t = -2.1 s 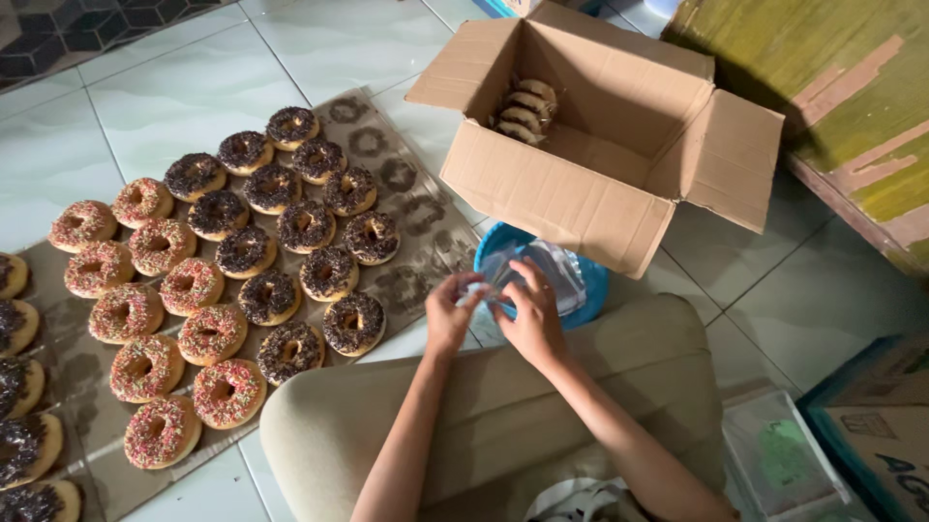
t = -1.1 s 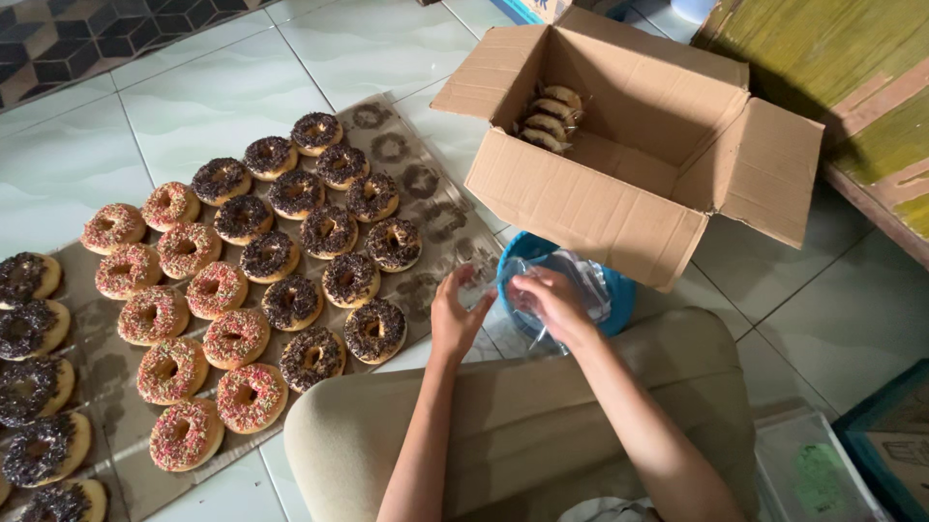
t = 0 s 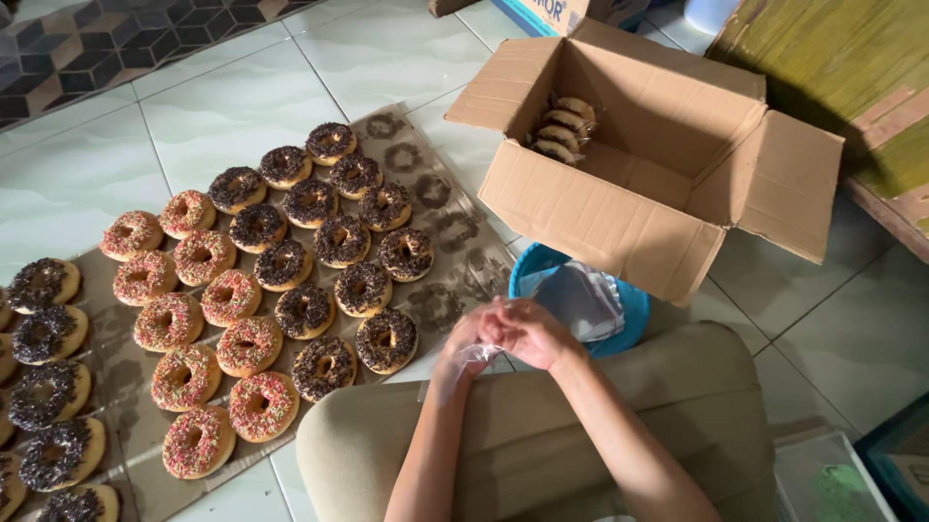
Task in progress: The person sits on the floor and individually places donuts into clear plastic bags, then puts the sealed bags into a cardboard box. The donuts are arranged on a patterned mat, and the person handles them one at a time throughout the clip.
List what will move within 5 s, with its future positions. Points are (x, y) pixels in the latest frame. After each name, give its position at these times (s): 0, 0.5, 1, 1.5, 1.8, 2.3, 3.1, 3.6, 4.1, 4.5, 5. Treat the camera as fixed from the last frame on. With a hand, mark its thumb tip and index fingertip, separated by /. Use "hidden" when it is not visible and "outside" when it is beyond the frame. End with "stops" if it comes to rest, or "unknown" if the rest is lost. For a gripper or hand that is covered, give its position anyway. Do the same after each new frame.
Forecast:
chocolate sprinkle donut: (406, 254) (406, 254) (406, 254) (406, 254) (406, 254) (406, 234) (423, 224) (462, 258) (481, 276) (476, 288) (451, 271)
clear plastic bag: (464, 360) (444, 329) (502, 276) (467, 288) (367, 240) (361, 237) (365, 242) (379, 251) (459, 267) (464, 273) (464, 274)
left hand: (498, 311)/(508, 303) (489, 303)/(506, 300) (432, 282)/(457, 268) (460, 275)/(472, 260) (315, 233)/(329, 234) (316, 233)/(331, 228) (321, 242)/(346, 239) (330, 254)/(353, 250) (409, 271)/(398, 244) (439, 279)/(446, 257) (469, 289)/(467, 268)
right hand: (503, 309)/(501, 322) (513, 299)/(452, 298) (498, 305)/(482, 268) (462, 359)/(467, 294) (469, 304)/(487, 272) (414, 267)/(439, 215) (422, 261)/(457, 208) (472, 284)/(523, 237) (482, 299)/(540, 240) (481, 329)/(528, 262) (530, 302)/(539, 280)

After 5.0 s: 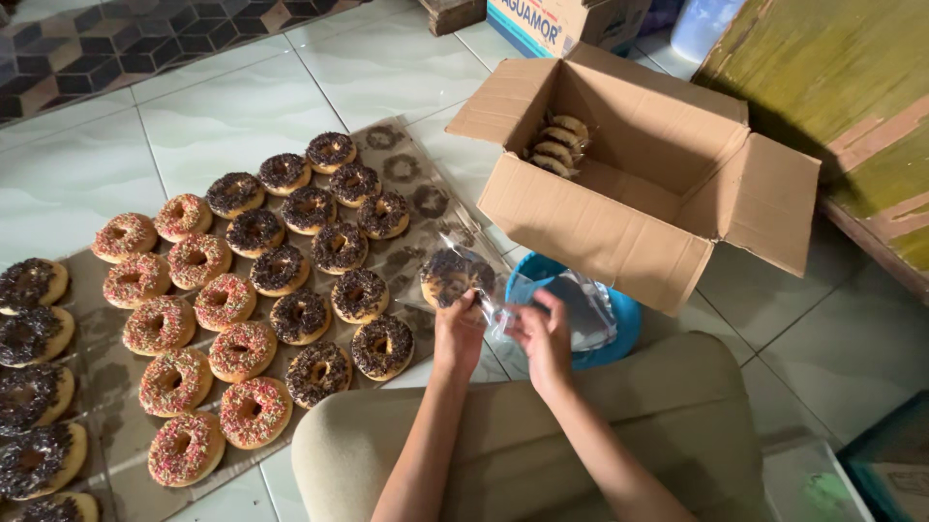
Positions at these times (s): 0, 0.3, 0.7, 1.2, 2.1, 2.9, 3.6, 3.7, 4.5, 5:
chocolate sprinkle donut: (454, 278) (497, 275) (474, 287) (477, 291) (469, 294) (456, 293) (455, 297) (443, 287) (448, 274) (470, 281)
clear plastic bag: (464, 283) (496, 278) (473, 292) (477, 295) (470, 298) (457, 296) (457, 303) (443, 291) (448, 279) (468, 285)
left hand: (469, 297)/(467, 277) (475, 298)/(469, 288) (424, 286)/(472, 274) (438, 285)/(475, 279) (433, 289)/(469, 287) (416, 287)/(452, 282) (417, 288)/(449, 282) (402, 290)/(438, 277) (405, 282)/(446, 266) (423, 284)/(465, 274)
right hand: (528, 311)/(535, 291) (525, 301)/(529, 295) (498, 339)/(492, 329) (474, 370)/(480, 368) (473, 360)/(476, 350) (477, 358)/(479, 360) (464, 379)/(472, 381) (494, 417)/(503, 420) (499, 381)/(493, 365) (494, 307)/(497, 291)

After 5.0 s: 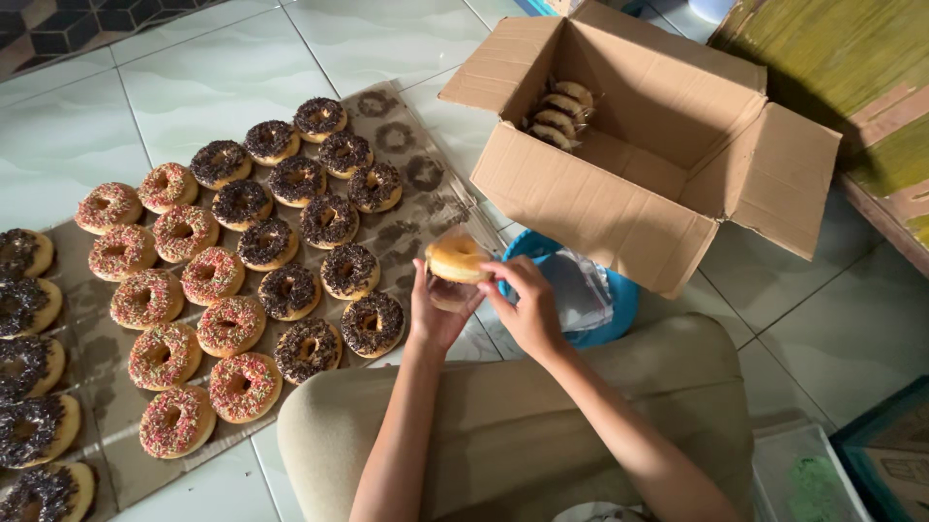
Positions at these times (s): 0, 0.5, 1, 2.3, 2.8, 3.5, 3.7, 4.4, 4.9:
chocolate sprinkle donut: (459, 260) (512, 305) (515, 315) (664, 400) (685, 365) (662, 86) (632, 104) (623, 82) (661, 133)
clear plastic bag: (459, 262) (513, 304) (517, 309) (665, 396) (686, 361) (657, 85) (631, 103) (623, 82) (664, 133)
left hand: (412, 260)/(457, 249) (468, 278)/(477, 279) (480, 277)/(485, 275) (542, 336)/(535, 338) (614, 332)/(603, 297) (515, 204)/(514, 198) (480, 226)/(497, 226) (528, 172)/(550, 163) (551, 347)/(590, 294)
right hand: (485, 286)/(488, 269) (538, 265)/(547, 260) (550, 279)/(539, 277) (662, 339)/(663, 338) (659, 287)/(657, 284) (640, 124)/(656, 107) (640, 111)/(640, 99) (630, 84)/(632, 74) (511, 345)/(507, 324)

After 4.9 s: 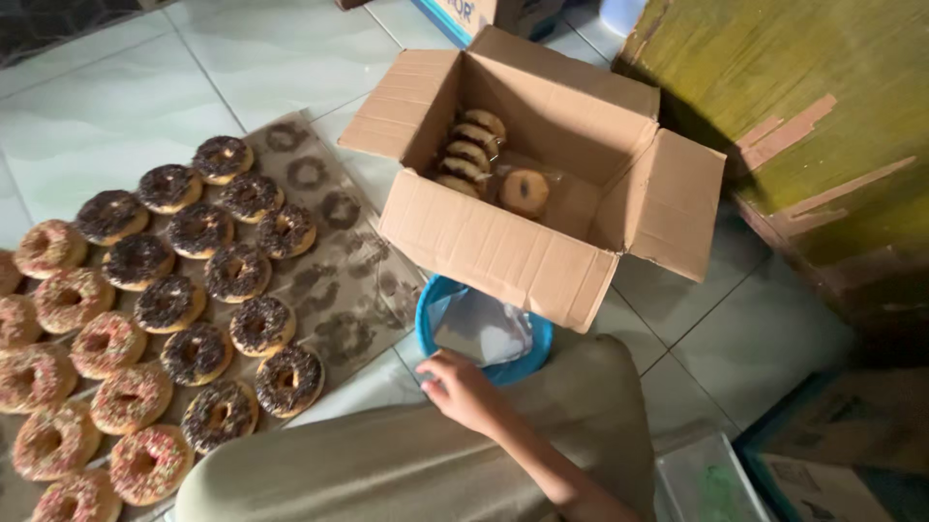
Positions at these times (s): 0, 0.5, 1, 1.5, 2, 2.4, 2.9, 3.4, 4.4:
chocolate sprinkle donut: (524, 190) (524, 190) (512, 180) (525, 145) stops
clear plastic bag: (527, 190) (527, 190) (512, 180) (524, 145) stops
clear plastic bag: hidden hidden hidden hidden hidden hidden hidden (480, 318) (479, 354)
left hand: (337, 521)/(386, 446) (410, 317)/(394, 305) (389, 311)/(395, 307) (388, 318)/(405, 318) (386, 318)/(407, 321) (391, 318)/(409, 323) (400, 340)/(414, 345) (407, 349)/(420, 353) (472, 372)/(454, 344)
right hand: (423, 387)/(418, 366) (513, 252)/(512, 242) (517, 183)/(511, 165) (534, 155)/(548, 126) (534, 136)/(573, 115) (492, 143)/(507, 150) (472, 315)/(481, 305) (493, 311)/(497, 294) (491, 362)/(495, 329)

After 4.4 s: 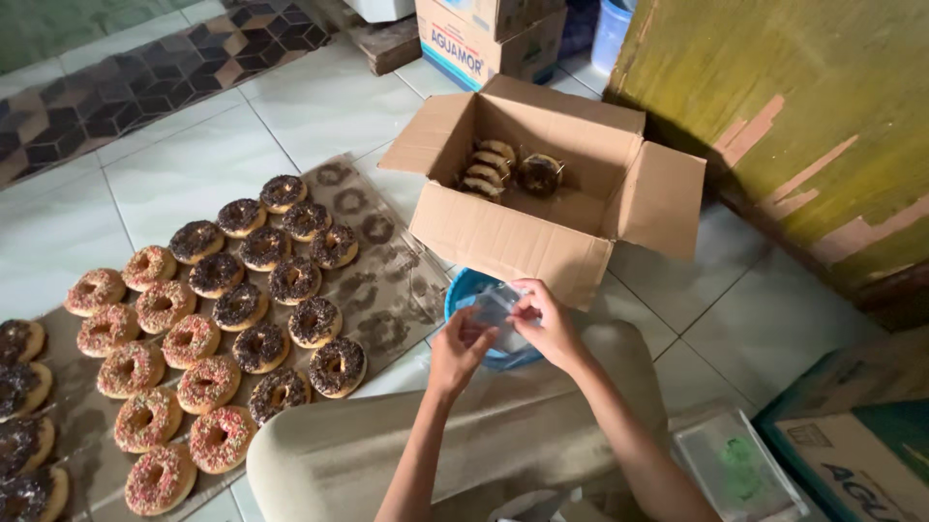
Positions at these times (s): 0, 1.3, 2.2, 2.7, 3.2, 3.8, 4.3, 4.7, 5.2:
chocolate sprinkle donut: (334, 245) (334, 245) (334, 245) (334, 245) (329, 224) (367, 216) (368, 229) (391, 273) (427, 293)
clear plastic bag: (496, 310) (455, 350) (431, 259) (341, 249) (290, 246) (304, 247) (312, 249) (324, 251) (415, 286)
left hand: (491, 327)/(476, 306) (459, 307)/(471, 314) (396, 287)/(416, 278) (324, 229)/(332, 232) (257, 240)/(270, 237) (267, 241)/(277, 238) (267, 248)/(294, 246) (275, 259)/(285, 255) (375, 297)/(378, 270)
right hand: (507, 314)/(509, 285) (486, 300)/(466, 331) (426, 293)/(418, 260) (374, 283)/(374, 267) (322, 256)/(349, 210) (374, 244)/(400, 206) (349, 240)/(395, 204) (385, 292)/(425, 235) (423, 319)/(465, 253)

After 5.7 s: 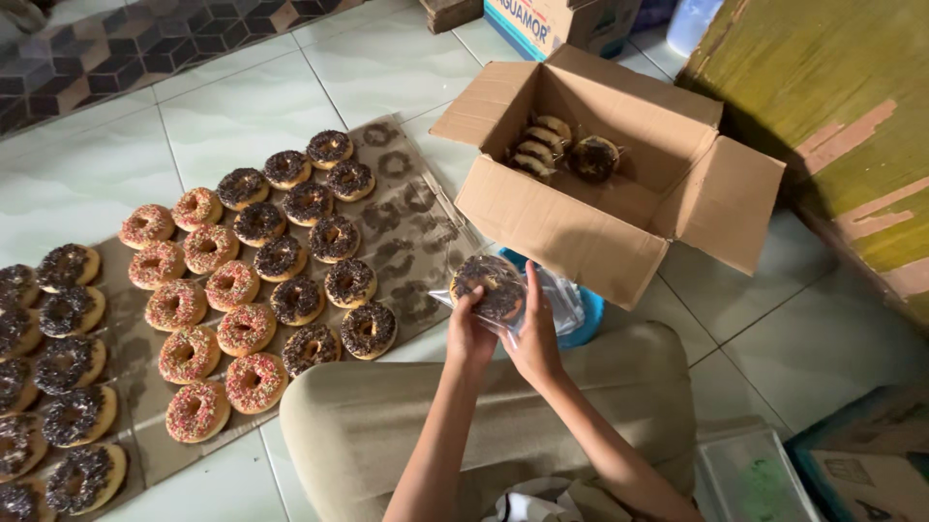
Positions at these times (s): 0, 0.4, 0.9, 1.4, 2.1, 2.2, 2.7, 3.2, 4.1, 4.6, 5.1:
chocolate sprinkle donut: (488, 287) (457, 278) (473, 293) (472, 289) (413, 281) (413, 281) (451, 288) (524, 317) (515, 301) (516, 295) (562, 307)
clear plastic bag: (483, 296) (465, 279) (473, 295) (472, 292) (419, 282) (419, 283) (453, 288) (524, 312) (515, 297) (516, 291) (558, 302)
left hand: (476, 292)/(481, 276) (457, 287)/(443, 262) (430, 288)/(475, 274) (428, 281)/(472, 268) (369, 287)/(410, 259) (376, 290)/(409, 260) (414, 287)/(454, 269) (486, 294)/(497, 291) (472, 270)/(472, 270) (477, 274)/(473, 276) (526, 305)/(510, 293)
right hand: (492, 323)/(533, 264) (543, 295)/(518, 303) (497, 348)/(494, 346) (479, 353)/(485, 349) (533, 392)/(535, 390) (479, 346)/(484, 342) (482, 309)/(483, 289) (545, 272)/(553, 272) (561, 288)/(552, 279) (561, 276)/(556, 274) (566, 268)/(564, 268)

